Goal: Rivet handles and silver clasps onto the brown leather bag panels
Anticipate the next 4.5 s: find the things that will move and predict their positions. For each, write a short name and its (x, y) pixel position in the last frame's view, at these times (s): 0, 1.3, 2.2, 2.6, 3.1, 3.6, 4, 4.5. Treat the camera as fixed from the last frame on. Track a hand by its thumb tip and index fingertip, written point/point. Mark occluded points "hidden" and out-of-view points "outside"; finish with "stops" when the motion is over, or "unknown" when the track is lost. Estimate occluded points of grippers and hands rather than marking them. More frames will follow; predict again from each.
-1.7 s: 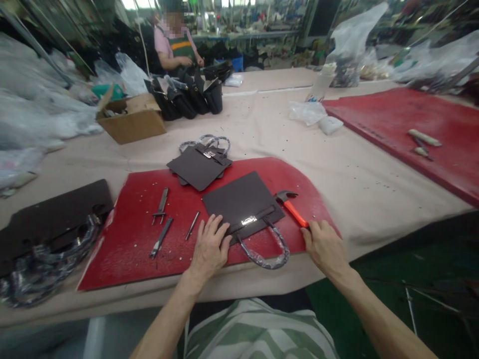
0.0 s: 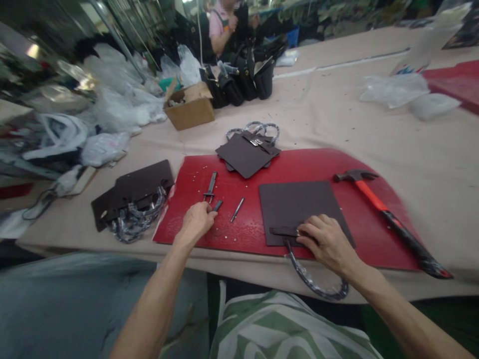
brown leather bag panel with handle and clasp: (301, 210) (303, 211) (313, 222) (320, 231) (325, 236) (318, 228) (317, 228) (318, 233)
wide two-prong metal punch: (211, 186) (263, 212) (262, 221) (266, 227) (267, 227) (262, 231) (264, 232) (261, 228)
left hand: (213, 210)/(209, 212) (273, 218)/(265, 212) (276, 227)/(272, 223) (279, 233)/(276, 228) (280, 234)/(278, 231) (276, 240)/(270, 233) (278, 242)/(275, 235) (274, 236)/(272, 232)
right hand: (297, 233)/(298, 234) (300, 236)/(300, 232) (359, 275)/(350, 274) (304, 272)/(289, 270) (295, 268)/(284, 279) (298, 271)/(289, 282) (295, 268)/(286, 281) (292, 266)/(289, 283)

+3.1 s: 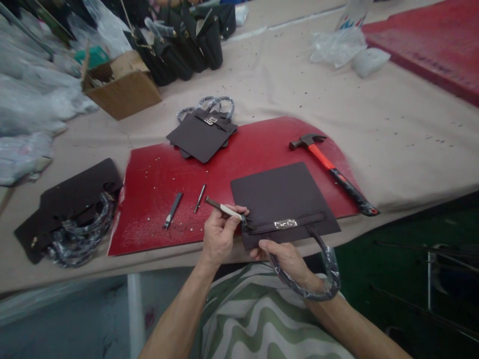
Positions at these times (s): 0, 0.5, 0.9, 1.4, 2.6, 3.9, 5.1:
brown leather bag panel with handle and clasp: (282, 204) (275, 198) (275, 199) (274, 203) (270, 187) (271, 191) (271, 191)
claw hammer with orange and black handle: (332, 169) (332, 169) (332, 169) (332, 169) (332, 169) (338, 179) (341, 184)
wide two-prong metal punch: (225, 209) (217, 215) (221, 216) (220, 211) (239, 204) (249, 204) (246, 207)
left hand: (240, 213)/(240, 210) (233, 220)/(229, 214) (236, 222)/(235, 216) (234, 216)/(234, 213) (245, 211)/(248, 204) (249, 214)/(253, 209) (249, 214)/(252, 207)
right hand: (259, 241)/(252, 254) (261, 244)/(256, 255) (259, 242)/(254, 255) (255, 241)/(255, 257) (262, 221)/(254, 230) (332, 188)/(343, 195) (343, 199)/(348, 206)

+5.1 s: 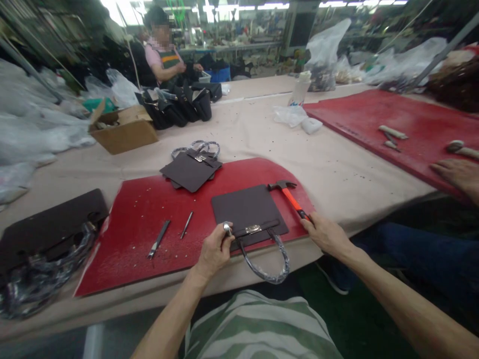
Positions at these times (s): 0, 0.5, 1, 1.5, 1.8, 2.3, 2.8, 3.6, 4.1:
brown leather bag panel with handle and clasp: (248, 214) (249, 214) (252, 213) (245, 214) (248, 216) (245, 215) (243, 220) stops
claw hammer with orange and black handle: (299, 207) (297, 210) (297, 210) (297, 210) (297, 210) (297, 210) (297, 210) (298, 213) (308, 214)
wide two-prong metal punch: (228, 229) (216, 230) (213, 229) (253, 209) (249, 208) (253, 211) (256, 213) (269, 225) (271, 223)
left hand: (230, 236)/(233, 229) (223, 235)/(226, 231) (221, 232)/(223, 228) (260, 217)/(262, 214) (257, 217)/(259, 215) (259, 220)/(262, 219) (260, 224)/(263, 221) (269, 233)/(270, 231) (269, 232)/(271, 231)
right hand: (303, 220)/(307, 225) (278, 225)/(285, 227) (278, 221)/(274, 222) (272, 234)/(266, 228) (273, 236)/(268, 234) (274, 233)/(266, 232) (270, 241)/(269, 242) (295, 226)/(295, 227) (301, 215)/(305, 218)

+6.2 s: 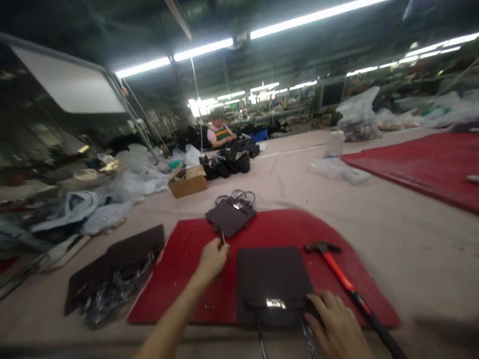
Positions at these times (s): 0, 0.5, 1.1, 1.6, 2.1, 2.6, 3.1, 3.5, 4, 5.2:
wide two-prong metal punch: (222, 238) (199, 249) (196, 253) stops
narrow dark metal punch: (193, 285) (193, 285) (193, 285) (193, 285) (193, 285) (197, 275) (222, 277) (261, 282) (256, 293) (266, 298)
left hand: (227, 247)/(227, 252) (203, 253)/(199, 254) (247, 317)/(252, 321) (236, 324)/(255, 319) (229, 305)/(240, 296) (196, 282)/(191, 284) (227, 278)/(221, 277) (266, 288)/(259, 276) (261, 298)/(259, 291) (270, 307)/(272, 299)
right hand: (313, 313)/(306, 303) (308, 314)/(303, 302) (309, 318)/(302, 325) (310, 316)/(307, 332) (299, 321)/(293, 298) (299, 318)/(294, 295) (302, 325)/(294, 297) (300, 329)/(292, 300) (318, 325)/(315, 312) (336, 321)/(330, 313)

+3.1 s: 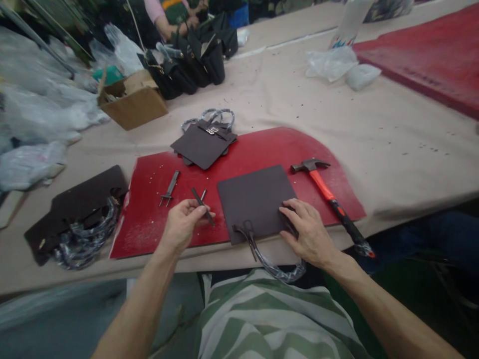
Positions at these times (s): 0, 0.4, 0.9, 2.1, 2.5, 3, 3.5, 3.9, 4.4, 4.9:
claw hammer with orange and black handle: (329, 197) (329, 197) (329, 197) (329, 197) (329, 197) (367, 190) (365, 242) (339, 211) (333, 206) (333, 206)
narrow dark metal punch: (203, 206) (247, 204) (243, 213) (252, 216) (256, 218) (260, 216) (261, 216) (257, 220) (253, 222) (252, 217)
left hand: (208, 207)/(202, 206) (253, 208)/(245, 199) (248, 217)/(246, 212) (257, 222)/(259, 216) (260, 223)/(263, 217) (260, 223)/(264, 218) (260, 223)/(265, 218) (260, 224)/(262, 219) (258, 224)/(259, 218) (258, 220)/(259, 215)
right hand: (285, 228)/(280, 210) (283, 232)/(278, 213) (302, 229)/(301, 220) (323, 225)/(318, 219) (328, 207)/(331, 203) (350, 191)/(348, 210) (375, 250)/(376, 266) (334, 210)/(347, 228) (292, 220)/(292, 205) (280, 229)/(280, 210)

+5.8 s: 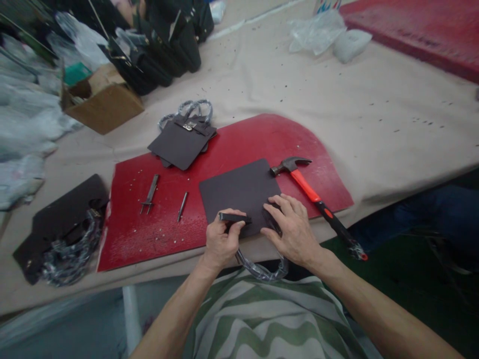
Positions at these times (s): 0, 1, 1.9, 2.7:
claw hammer with orange and black handle: (317, 200) (317, 200) (349, 234) (326, 243)
narrow dark metal punch: (234, 217) (243, 216) (247, 209) (248, 216)
left hand: (240, 221)/(242, 217) (247, 221)/(249, 216) stops
right hand: (265, 225)/(263, 207) (315, 205)/(319, 199) (330, 227)/(343, 241) (323, 238)/(341, 250)

